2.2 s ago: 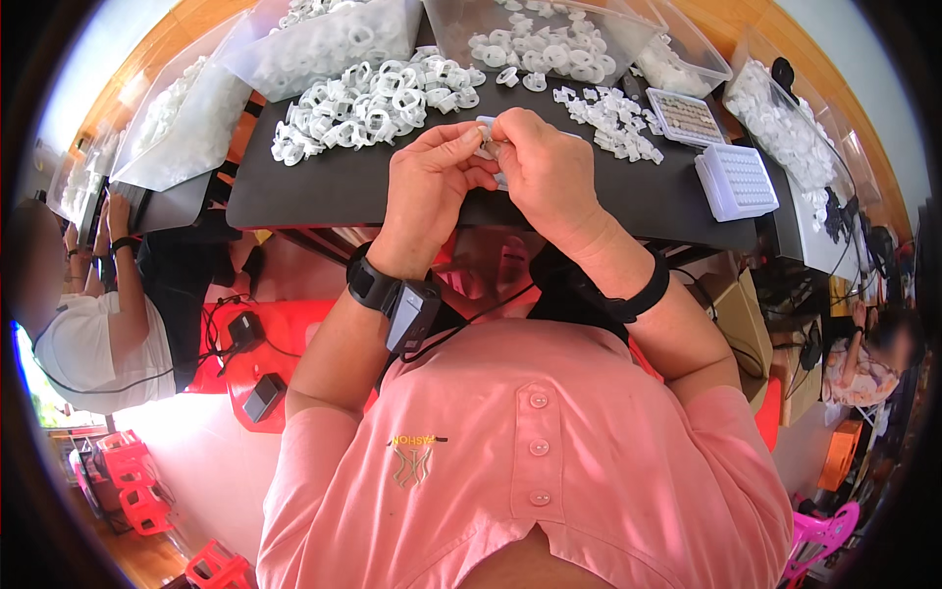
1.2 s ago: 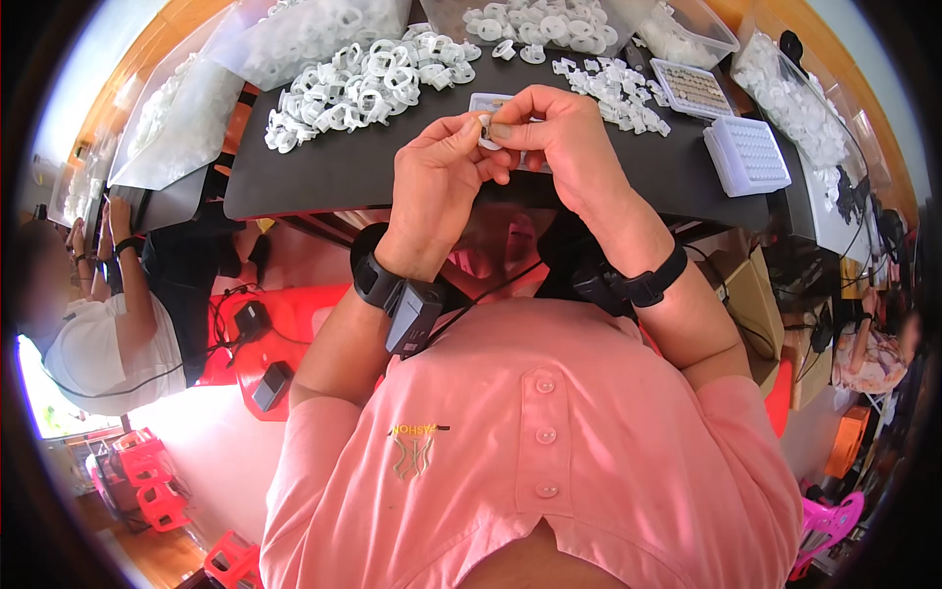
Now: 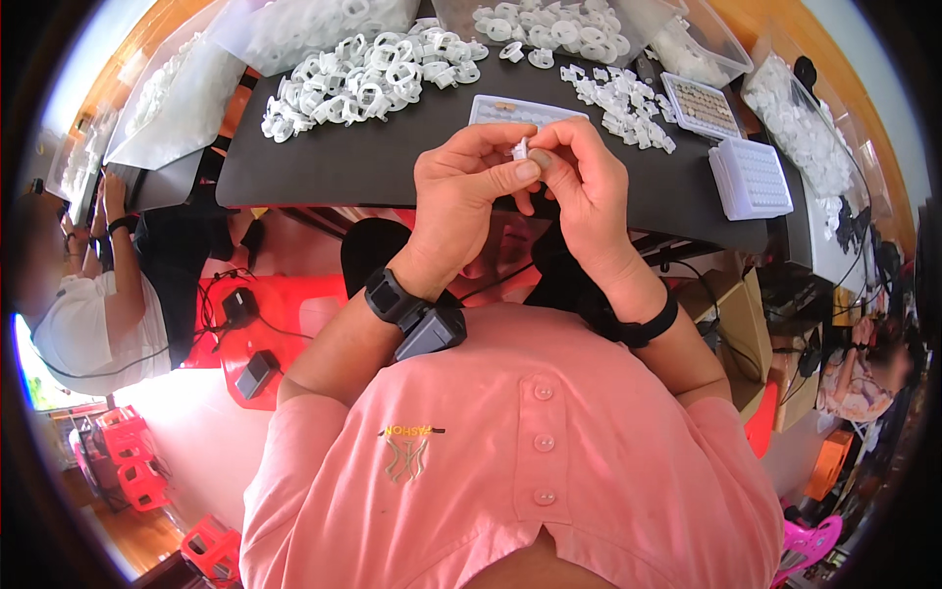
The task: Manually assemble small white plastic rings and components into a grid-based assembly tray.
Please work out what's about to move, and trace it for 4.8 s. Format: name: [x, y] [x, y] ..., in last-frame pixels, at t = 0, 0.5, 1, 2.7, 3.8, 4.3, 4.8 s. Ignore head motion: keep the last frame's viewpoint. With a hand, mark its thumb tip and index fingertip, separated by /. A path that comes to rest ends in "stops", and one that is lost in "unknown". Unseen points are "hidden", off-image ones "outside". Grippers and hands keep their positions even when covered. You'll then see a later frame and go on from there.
white plastic ring: [521, 152] [521, 153] [518, 146] [523, 155] [505, 142] stops
small white plastic cover: hidden hidden hidden hidden [519, 123] [512, 135] [510, 146]
left hand: [529, 166]/[532, 131] [525, 165]/[528, 136] [515, 149]/[525, 127] [509, 151]/[528, 133] [475, 122]/[509, 120] stops
right hand: [532, 152]/[540, 150] [537, 164]/[540, 159] [648, 163]/[650, 142] [626, 166]/[626, 155] [530, 123]/[534, 124] [520, 135]/[533, 139] [516, 144]/[534, 148]

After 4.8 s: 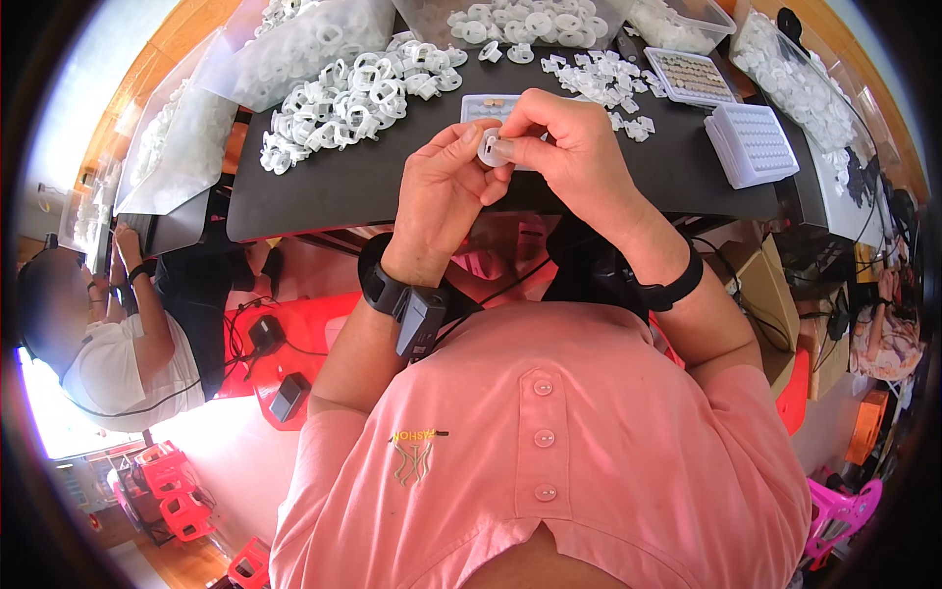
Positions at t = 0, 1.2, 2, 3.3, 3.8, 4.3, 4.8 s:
white plastic ring: hidden hidden hidden [368, 126] [461, 137] [472, 140] [477, 143]
left hand: [466, 128]/[497, 125] [470, 135]/[489, 127] [462, 147]/[484, 137] [374, 132]/[361, 120] [469, 160]/[460, 132] [474, 165]/[469, 125] [471, 156]/[475, 126]
right hand: [502, 144]/[520, 146] [512, 136]/[516, 129] [496, 159]/[498, 145] [559, 158]/[556, 149] [478, 131]/[473, 121] [499, 137]/[489, 118] [486, 147]/[487, 128]

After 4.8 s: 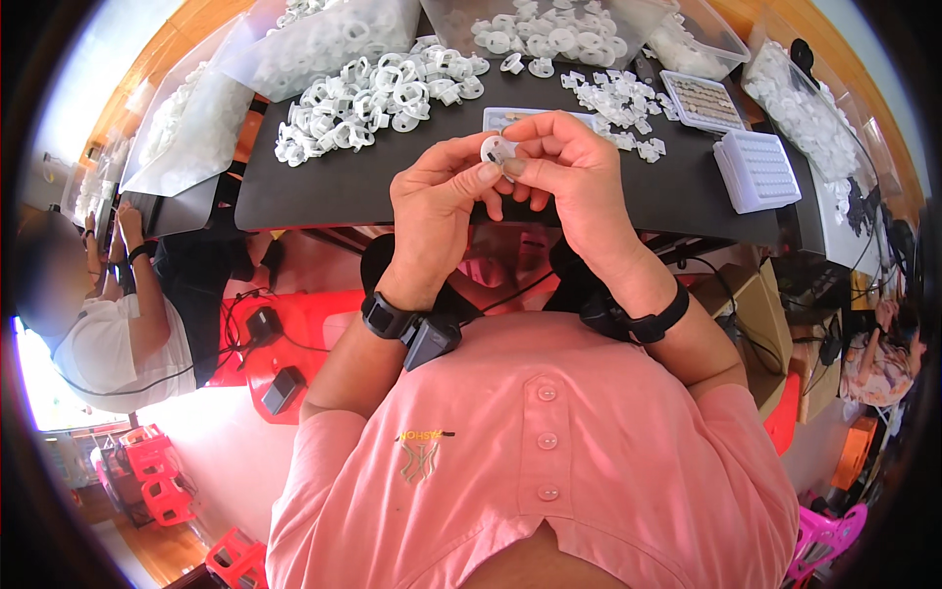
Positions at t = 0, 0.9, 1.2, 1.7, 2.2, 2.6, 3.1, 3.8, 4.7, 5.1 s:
white plastic ring: [497, 153] [477, 137] [477, 138] [474, 137] [461, 130] [488, 120] [497, 128] [513, 151] [509, 159] [511, 162]
button cell battery: [522, 117] [522, 117] [522, 117] [519, 117] [530, 115] hidden hidden [513, 154] stops
left hand: [491, 165]/[496, 137] [461, 136]/[477, 121] [462, 139]/[478, 124] [455, 136]/[474, 121] [442, 131]/[460, 115] [464, 121]/[483, 111] [469, 123]/[496, 123] [489, 145]/[512, 138] [488, 150]/[511, 145] [489, 153]/[510, 148]
right hand: [506, 158]/[509, 140] [533, 123]/[529, 115] [532, 123]/[531, 113] [528, 116]/[525, 110] [534, 115]/[535, 116] [471, 204]/[471, 201] [478, 215]/[478, 204] [530, 152]/[528, 143] [529, 168]/[527, 158] [519, 155]/[525, 146]

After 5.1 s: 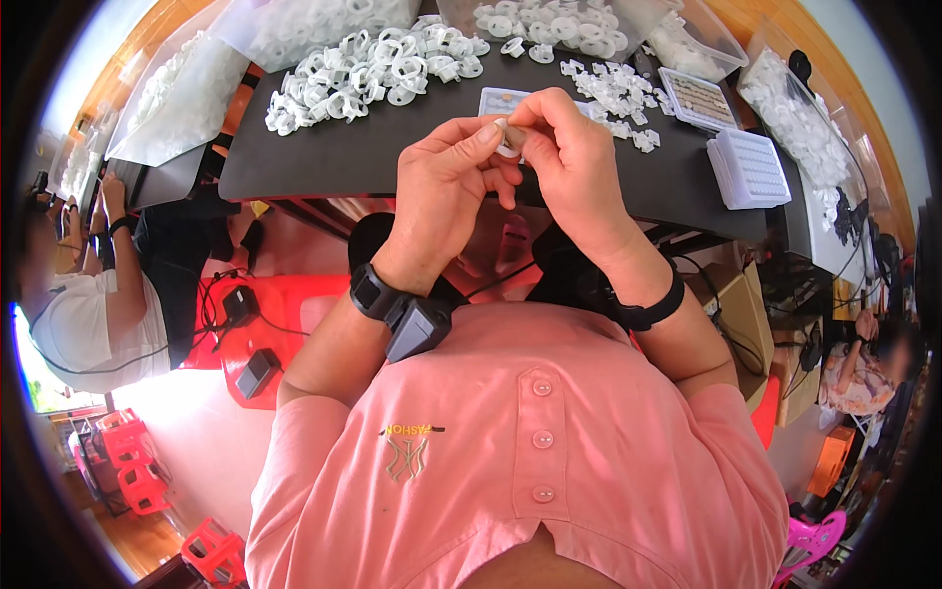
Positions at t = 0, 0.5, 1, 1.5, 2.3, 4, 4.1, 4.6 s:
white plastic ring: [508, 138] [481, 133] [476, 132] [473, 131] [468, 134] [471, 129] [472, 130] [485, 127]
pale blue grid tray: [508, 103] [508, 103] [508, 103] [508, 103] [508, 103] [514, 139] [514, 139] [549, 135]
button cell battery: [512, 137] [482, 134] hidden hidden [469, 135] [473, 131] [473, 131] hidden
left hand: [487, 126]/[507, 124] [458, 125]/[482, 119] [453, 121]/[480, 116] [452, 122]/[475, 117] [445, 126]/[470, 120] [447, 121]/[472, 117] [447, 120]/[474, 116] [461, 113]/[485, 118]
right hand: [516, 132]/[522, 123] [498, 139]/[499, 129] [483, 139]/[486, 131] [480, 125]/[488, 125] [514, 104]/[516, 97] [523, 110]/[519, 98] [522, 110]/[518, 97] [502, 104]/[503, 98]

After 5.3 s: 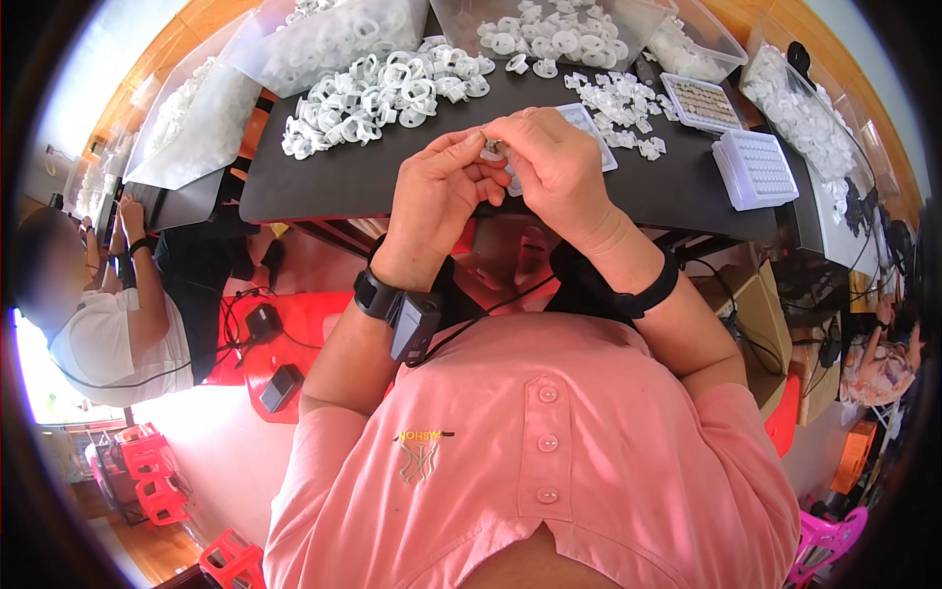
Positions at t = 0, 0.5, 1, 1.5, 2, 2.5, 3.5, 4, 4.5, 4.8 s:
white plastic ring: [492, 149] [492, 152] [481, 146] [481, 147] [478, 147] [484, 150] [477, 146] [474, 142] [486, 146] [494, 145]
left hand: [469, 135]/[488, 136] [472, 135]/[492, 136] [458, 137]/[482, 139] [458, 138]/[483, 138] [456, 142]/[480, 138] [465, 140]/[488, 141] [457, 133]/[482, 136] [456, 141]/[480, 133] [490, 157]/[493, 131] [508, 156]/[506, 128]
right hand: [513, 146]/[498, 133] [499, 161]/[491, 127] [498, 143]/[490, 127] [494, 152]/[499, 149] [486, 154]/[488, 151] [491, 158]/[497, 159] [482, 142]/[490, 146] [489, 140]/[496, 145] [503, 147]/[508, 146] [516, 148]/[518, 146]

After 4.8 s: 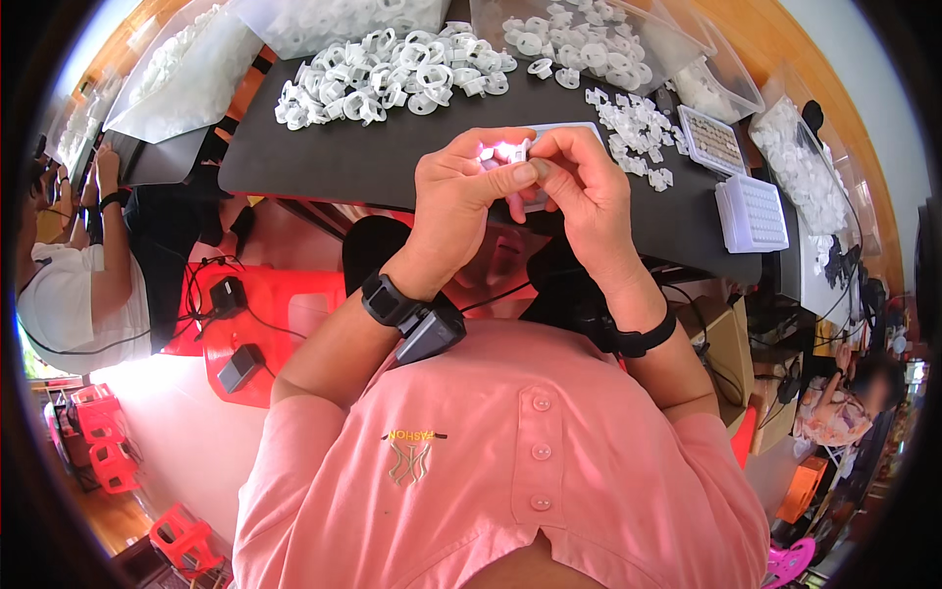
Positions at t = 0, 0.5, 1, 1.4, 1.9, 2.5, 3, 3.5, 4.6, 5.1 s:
white plastic ring: [514, 152] [513, 152] [533, 140] [537, 139] [526, 133] [533, 143] [524, 144] [528, 144] [531, 165] [534, 168]
pale blue grid tray: [562, 131] [560, 159] [589, 138] stops
small white plastic cover: hidden hidden hidden hidden [669, 183] [571, 129] [533, 145] [538, 145] [536, 165] [539, 167]
left hand: [527, 167]/[527, 136] [511, 165]/[522, 137] [526, 143]/[536, 119] [533, 143]/[543, 124] [514, 135]/[529, 110] [515, 133]/[540, 127] [499, 128]/[528, 128] [503, 130]/[526, 128] [513, 151]/[531, 147] [513, 150]/[538, 152]
right hand: [537, 161]/[539, 158] [570, 204]/[578, 186] [626, 192]/[631, 184] [670, 178]/[662, 161] [675, 187]/[673, 175] [583, 131]/[585, 125] [539, 144]/[546, 144] [549, 137]/[547, 141] [546, 164]/[554, 151] [543, 171]/[547, 143]

